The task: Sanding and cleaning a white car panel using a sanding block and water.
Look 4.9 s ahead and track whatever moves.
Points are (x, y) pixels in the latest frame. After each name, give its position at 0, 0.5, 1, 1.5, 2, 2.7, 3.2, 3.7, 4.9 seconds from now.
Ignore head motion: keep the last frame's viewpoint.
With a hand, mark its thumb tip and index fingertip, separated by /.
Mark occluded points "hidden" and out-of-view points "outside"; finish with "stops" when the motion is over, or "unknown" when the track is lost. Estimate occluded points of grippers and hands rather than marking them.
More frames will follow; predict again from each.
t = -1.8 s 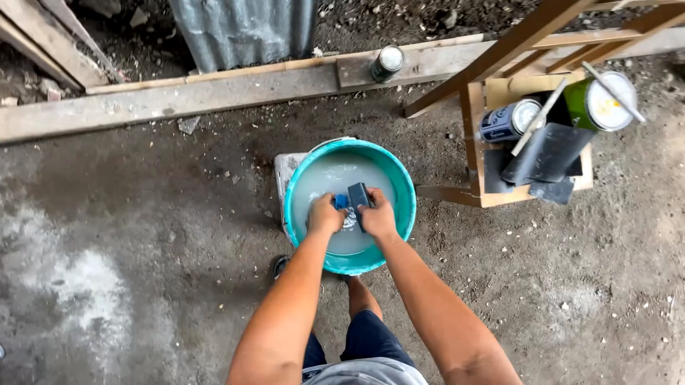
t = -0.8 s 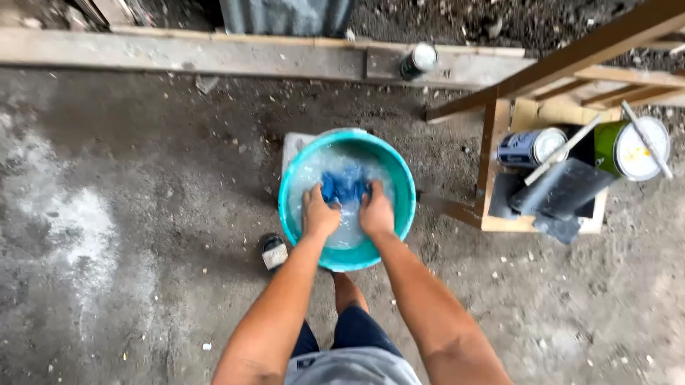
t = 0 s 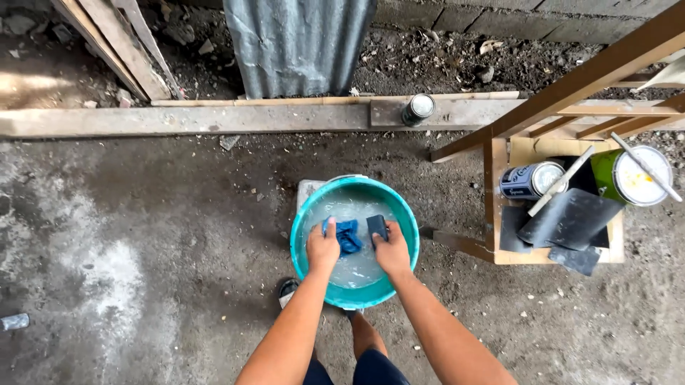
blue cloth: (345, 235) (361, 237) (353, 236) (327, 233) (293, 227) outside hidden outside outside
dark sanding block: (377, 228) (368, 229) (358, 231) (346, 232) (312, 216) outside outside outside hidden
left hand: (332, 218)/(330, 218) (354, 235)/(357, 230) (331, 235)/(329, 237) (325, 214)/(327, 208) (295, 217)/(288, 220) outside unknown
right hand: (374, 236)/(377, 226) (373, 231)/(370, 218) (365, 237)/(369, 230) (344, 233)/(341, 220) (304, 229)/(309, 214) outside outside unknown

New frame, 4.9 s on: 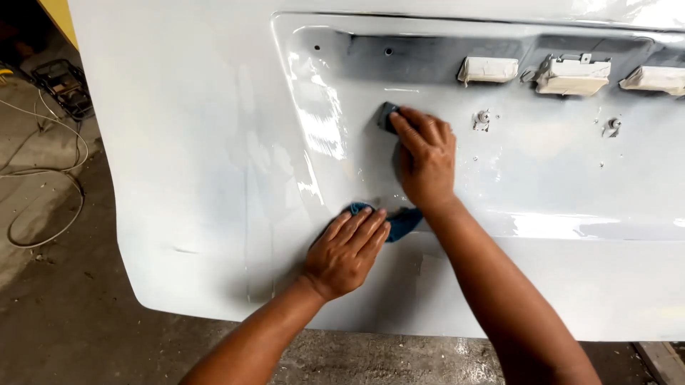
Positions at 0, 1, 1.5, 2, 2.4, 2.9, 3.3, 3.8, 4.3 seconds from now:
blue cloth: (387, 220) (261, 148) (260, 161) (253, 167) (258, 170) (257, 167) (255, 169) (253, 172) (260, 176)
dark sanding block: (400, 122) (375, 286) (347, 272) (325, 269) (462, 277) (360, 289) (368, 284) (511, 233) (394, 213)
left hand: (376, 245)/(381, 222) (278, 174)/(250, 142) (277, 182)/(247, 154) (277, 189)/(243, 164) (282, 192)/(249, 165) (278, 192)/(248, 165) (278, 193)/(246, 166) (276, 194)/(244, 168) (274, 199)/(249, 171)
right hand: (409, 140)/(397, 115) (377, 326)/(359, 294) (338, 315)/(325, 278) (317, 313)/(308, 276) (446, 316)/(445, 278) (359, 321)/(343, 295) (360, 324)/(351, 292) (483, 238)/(532, 221) (365, 251)/(378, 210)

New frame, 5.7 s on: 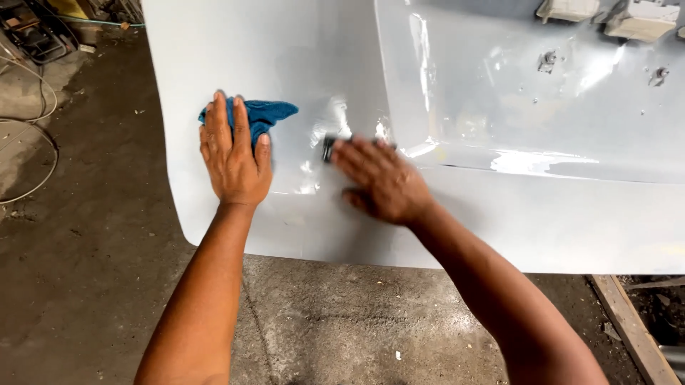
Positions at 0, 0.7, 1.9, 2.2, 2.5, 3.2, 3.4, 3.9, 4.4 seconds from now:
blue cloth: (248, 117) (246, 117) (246, 116) (251, 106) (250, 99) (269, 91) (277, 42) outside outside
dark sanding block: (355, 150) (342, 211) (421, 154) (346, 218) (350, 84) (339, 66) (365, 17) outside outside
left hand: (265, 133)/(237, 98) (263, 133)/(234, 99) (267, 130)/(229, 101) (272, 123)/(242, 89) (271, 119)/(243, 79) (290, 116)/(278, 76) (297, 63)/(288, 19) outside outside
right hand: (342, 197)/(333, 152) (333, 238)/(346, 216) (389, 198)/(410, 152) (339, 262)/(326, 223) (324, 146)/(325, 93) (319, 113)/(335, 56) (341, 83)/(353, 19) outside outside

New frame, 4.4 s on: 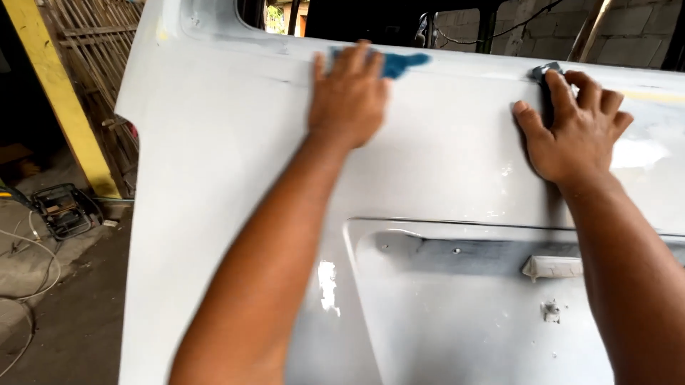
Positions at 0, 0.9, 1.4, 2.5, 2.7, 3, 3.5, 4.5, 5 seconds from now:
blue cloth: (378, 63) (174, 101) (184, 105) (267, 130) (278, 133) (280, 135) (258, 142) (462, 223) (285, 115)
dark sanding block: (557, 81) (460, 93) (327, 95) (328, 118) (467, 129) (608, 162) (496, 101) (590, 143) (455, 181)
left hand: (386, 79)/(374, 53) (195, 125)/(171, 94) (201, 131)/(181, 99) (289, 156)/(273, 123) (292, 162)/(284, 127) (290, 161)/(281, 128) (273, 168)/(264, 133) (454, 244)/(477, 209) (303, 141)/(292, 104)
right hand: (526, 110)/(557, 78) (420, 124)/(448, 76) (299, 145)/(300, 96) (297, 154)/(305, 113) (424, 166)/(447, 120) (552, 153)/(610, 134) (440, 97)/(489, 75) (558, 147)/(592, 119) (435, 208)/(454, 167)

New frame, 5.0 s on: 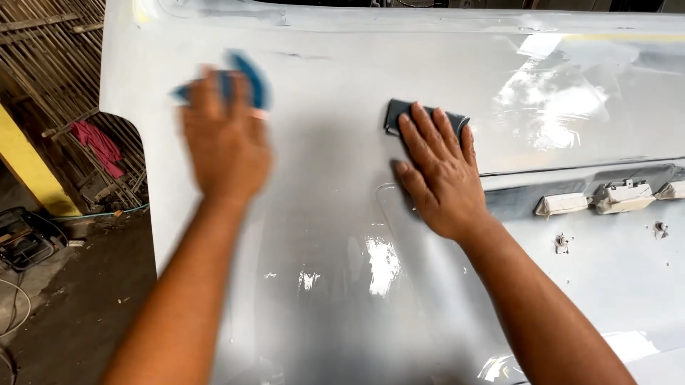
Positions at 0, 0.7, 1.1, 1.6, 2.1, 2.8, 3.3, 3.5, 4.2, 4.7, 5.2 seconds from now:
blue cloth: (229, 86) (246, 73) (238, 90) (213, 91) (216, 91) (222, 88) (220, 85) (224, 82) (222, 93) (207, 100) (204, 108)
dark sanding block: (426, 122) (332, 154) (432, 81) (411, 108) (446, 109) (434, 142) (338, 137) (482, 25) (361, 37) (380, 33) (503, 45)
left hand: (257, 112)/(234, 71) (258, 100)/(244, 64) (250, 117)/(237, 84) (235, 117)/(214, 84) (237, 120)/(215, 85) (242, 115)/(223, 83) (240, 114)/(218, 81) (241, 111)/(219, 78) (240, 118)/(219, 82) (228, 120)/(204, 88) (229, 123)/(195, 92)
right hand: (412, 153)/(422, 108) (334, 207)/(321, 149) (389, 136)/(412, 77) (377, 169)/(387, 110) (414, 161)/(433, 106) (412, 200)/(417, 144) (336, 204)/(323, 140) (418, 42)/(449, 1) (328, 87)/(340, 30) (341, 65)/(354, 20) (467, 57)/(487, 26)

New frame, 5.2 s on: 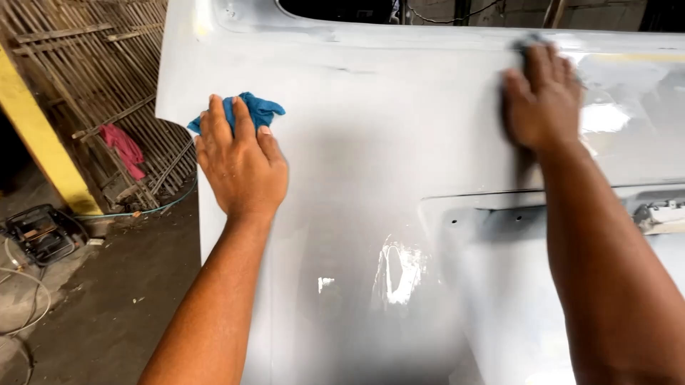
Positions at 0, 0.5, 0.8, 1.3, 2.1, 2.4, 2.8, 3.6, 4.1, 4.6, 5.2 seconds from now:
blue cloth: (242, 114) (256, 116) (257, 119) (245, 114) (256, 119) (288, 117) (286, 125) (282, 117) (284, 118) stops
dark sanding block: (544, 62) (523, 66) (376, 104) (543, 87) (489, 170) (421, 190) (590, 169) (400, 131) (411, 121) (379, 77) (380, 53)
left hand: (264, 130)/(235, 99) (275, 133)/(249, 103) (276, 134)/(251, 104) (266, 131)/(242, 103) (271, 133)/(248, 106) (302, 133)/(275, 106) (310, 139)/(284, 110) (309, 135)/(286, 104) (311, 139)/(289, 108) (307, 137)/(281, 109) (308, 145)/(287, 112)
right hand: (505, 73)/(526, 43) (479, 87)/(501, 46) (347, 160)/(353, 105) (497, 118)/(526, 76) (460, 225)/(477, 170) (422, 232)/(433, 180) (547, 178)/(577, 152) (377, 193)/(383, 133) (399, 179)/(404, 125) (366, 129)/(361, 81) (358, 83)/(361, 50)

